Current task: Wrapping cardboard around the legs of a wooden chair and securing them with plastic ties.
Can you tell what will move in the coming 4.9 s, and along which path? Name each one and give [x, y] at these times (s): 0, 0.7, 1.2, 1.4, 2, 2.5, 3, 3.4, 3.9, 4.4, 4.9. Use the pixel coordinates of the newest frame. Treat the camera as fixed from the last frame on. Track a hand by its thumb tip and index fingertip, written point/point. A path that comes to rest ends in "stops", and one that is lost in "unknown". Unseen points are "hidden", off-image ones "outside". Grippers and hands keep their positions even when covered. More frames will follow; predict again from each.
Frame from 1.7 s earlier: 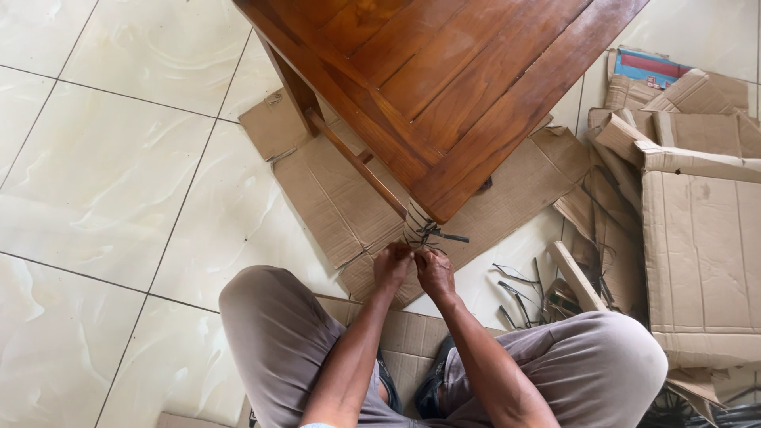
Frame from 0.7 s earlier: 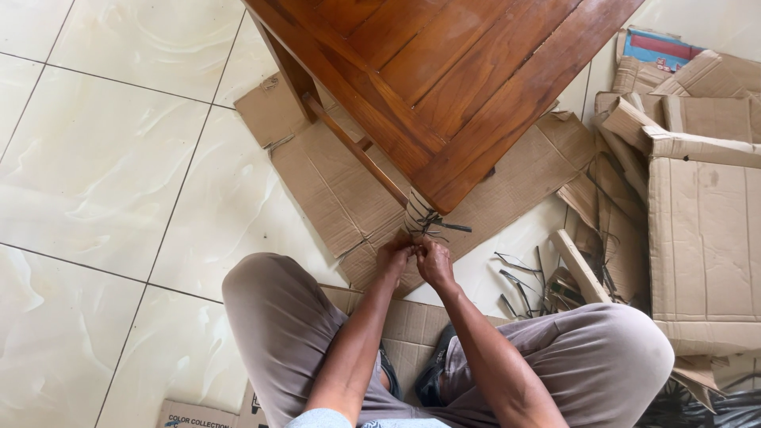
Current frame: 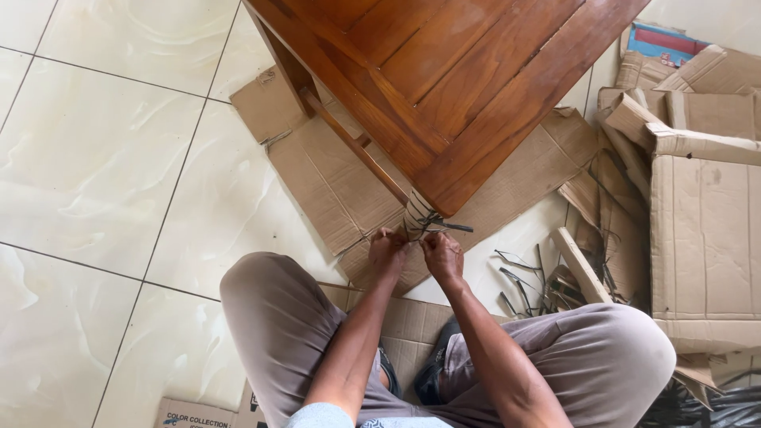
left hand: [408, 246]/[404, 244] [399, 231]/[397, 237] [402, 239]/[407, 233] [402, 243]/[414, 230] [405, 241]/[413, 235] [410, 251]/[404, 250] [417, 247]/[416, 241] [418, 250]/[417, 245] [418, 251]/[413, 244] [416, 248]/[412, 243] [410, 236]/[411, 237]
right hand: [423, 244]/[426, 241] [435, 235]/[438, 241] [435, 237]/[437, 241] [432, 243]/[429, 238] [432, 245]/[428, 241] [424, 247]/[428, 244] [409, 247]/[412, 249] [415, 239]/[420, 238] stops

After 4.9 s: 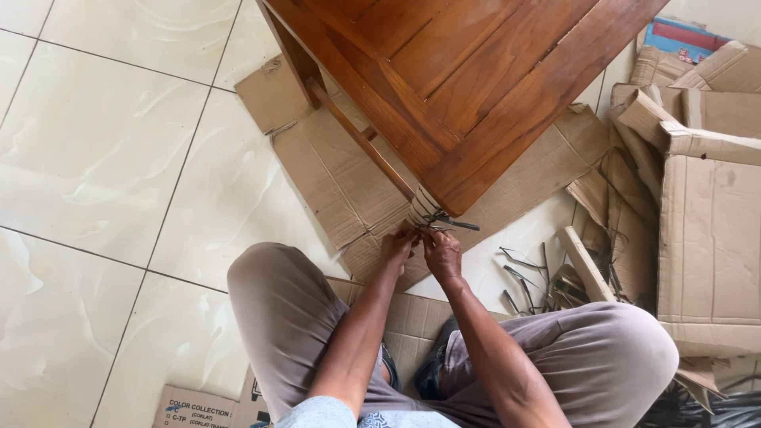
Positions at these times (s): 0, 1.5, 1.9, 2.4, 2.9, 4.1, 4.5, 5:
wooden chair: [461, 43] [461, 43] [461, 43] [461, 43] [461, 43] [461, 43] [461, 43] outside
black plastic tie: [422, 229] [421, 230] [422, 231] [422, 230] [423, 229] [427, 236] [527, 249] [527, 249]
left hand: [415, 232]/[417, 233] [420, 240]/[416, 237] [421, 238]/[416, 235] [420, 238]/[418, 235] [420, 235]/[414, 236] [416, 235]/[415, 242] [398, 193]/[396, 196] [363, 74]/[330, 69]
right hand: [422, 235]/[422, 230] [423, 241]/[419, 233] [423, 241]/[417, 234] [424, 240]/[419, 233] [425, 238]/[425, 234] [446, 221]/[442, 227] [493, 188]/[484, 193] [474, 139]/[556, 108]

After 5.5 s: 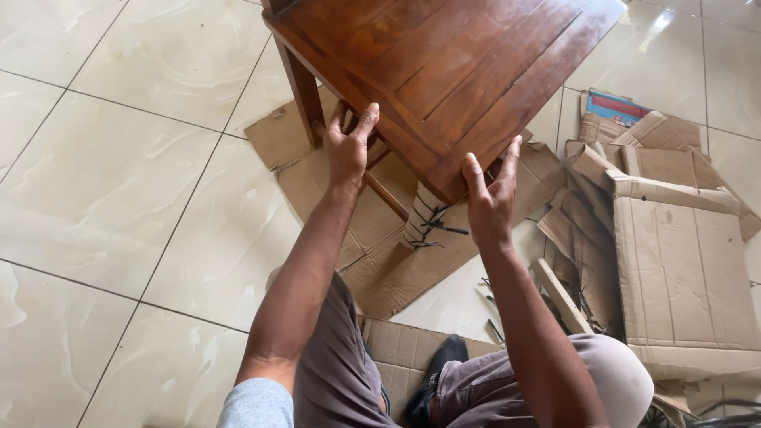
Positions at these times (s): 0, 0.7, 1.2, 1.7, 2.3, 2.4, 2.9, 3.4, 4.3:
wooden chair: [440, 59] [440, 53] [432, 56] [400, 69] [392, 88] [394, 88] [392, 98] stops
folded cardboard strip: [562, 298] [562, 298] [562, 298] [562, 298] [562, 298] [562, 298] [562, 298] [562, 298] [597, 298]
flat cardboard sheet: [386, 222] [398, 208] [400, 207] [399, 224] [402, 234] [395, 240] stops
left hand: [377, 102]/[340, 101] [375, 75]/[375, 77] [383, 82]/[383, 81] [395, 136]/[386, 135] [419, 168]/[400, 167] [423, 177]/[404, 176] [502, 259]/[499, 261] [465, 301]/[467, 292] [466, 291]/[470, 283]
right hand: [468, 158]/[518, 138] [518, 129]/[551, 104] [527, 121]/[554, 98] [539, 115]/[550, 92] [553, 112]/[553, 108] [562, 120]/[559, 119] [520, 225]/[517, 230] [519, 306]/[527, 302] [559, 308]/[567, 299]

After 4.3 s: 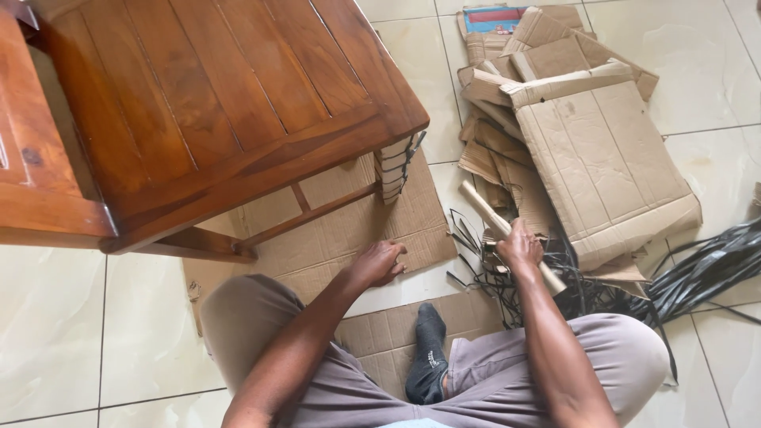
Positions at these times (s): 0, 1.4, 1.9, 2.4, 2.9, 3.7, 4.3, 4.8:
folded cardboard strip: [511, 235] [300, 257] [269, 227] [264, 223] [301, 216] [316, 213] stops
left hand: [401, 265]/[404, 255] [339, 243]/[337, 250] [296, 228]/[307, 236] [307, 227]/[311, 240] [303, 234]/[297, 222] [355, 241]/[352, 218] [394, 294]/[394, 285] [389, 280]/[389, 274]
right hand: [505, 242]/[510, 230] [347, 247]/[344, 226] [309, 223]/[298, 206] [322, 218]/[310, 200] [346, 213]/[332, 197] [391, 239]/[382, 216] [464, 256]/[469, 250] [440, 245]/[436, 236]

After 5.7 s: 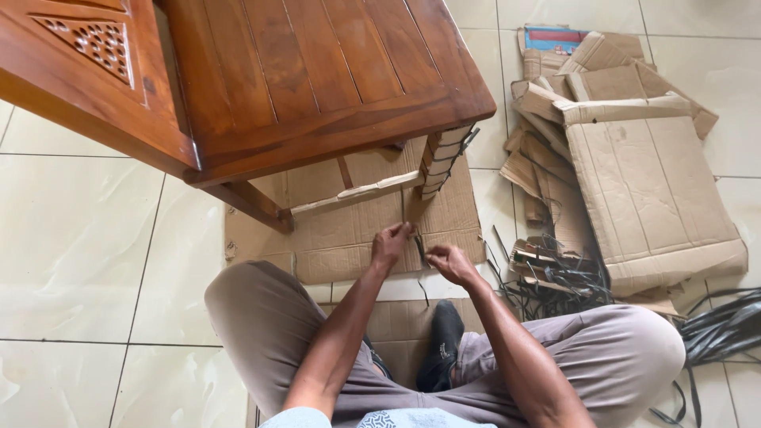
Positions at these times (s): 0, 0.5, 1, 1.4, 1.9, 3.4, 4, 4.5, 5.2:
folded cardboard strip: [357, 194] [357, 194] [357, 194] [362, 190] [360, 198] [351, 211] [349, 207] stops
black plastic tie: [421, 254] [415, 252] [407, 229] [426, 226] [411, 206] [402, 228] [409, 223] [412, 214] [403, 199]
left hand: [412, 226]/[416, 227] [412, 224]/[415, 224] [389, 217]/[390, 212] [401, 197]/[410, 176] [402, 206]/[398, 189] [405, 201]/[398, 201] [402, 195]/[390, 212] [406, 194]/[405, 193] [406, 195]/[406, 197]
right hand: [424, 261]/[424, 256] [410, 236]/[408, 234] [414, 233]/[417, 239] [432, 227]/[433, 231] [419, 196]/[416, 201] [406, 200]/[409, 207] [412, 220]/[408, 221] [416, 207]/[412, 209] [411, 189]/[405, 193]

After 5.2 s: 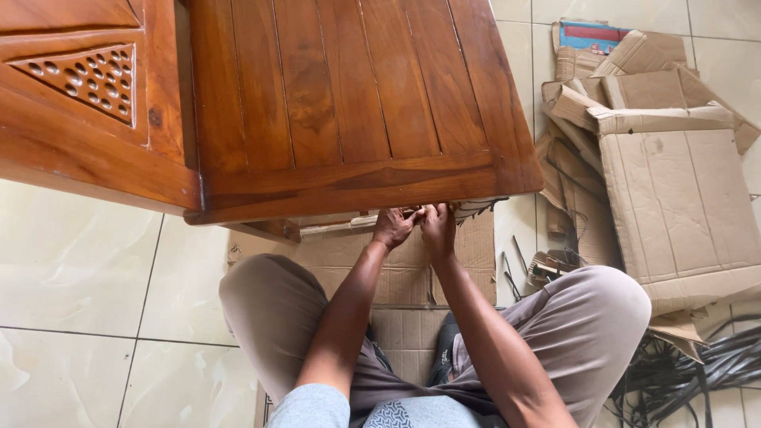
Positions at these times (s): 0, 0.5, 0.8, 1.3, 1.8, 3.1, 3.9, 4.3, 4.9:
black plastic tie: [421, 214] [423, 215] [431, 228] [420, 235] [423, 235] [434, 235] [439, 230] stops
left hand: [425, 212]/[423, 213] [415, 217]/[423, 214] [426, 214]/[423, 215] [423, 222]/[413, 221] [422, 212]/[412, 217] [431, 229]/[436, 222] [432, 232]/[435, 226] [432, 229]/[436, 224] [434, 229]/[431, 226]
right hand: [430, 205]/[423, 208] [436, 195]/[422, 198] [445, 230]/[434, 234] [419, 235]/[427, 219] [421, 238]/[421, 235] [430, 241]/[430, 241] [442, 233]/[448, 236] [431, 235]/[435, 231] [440, 229]/[438, 229]

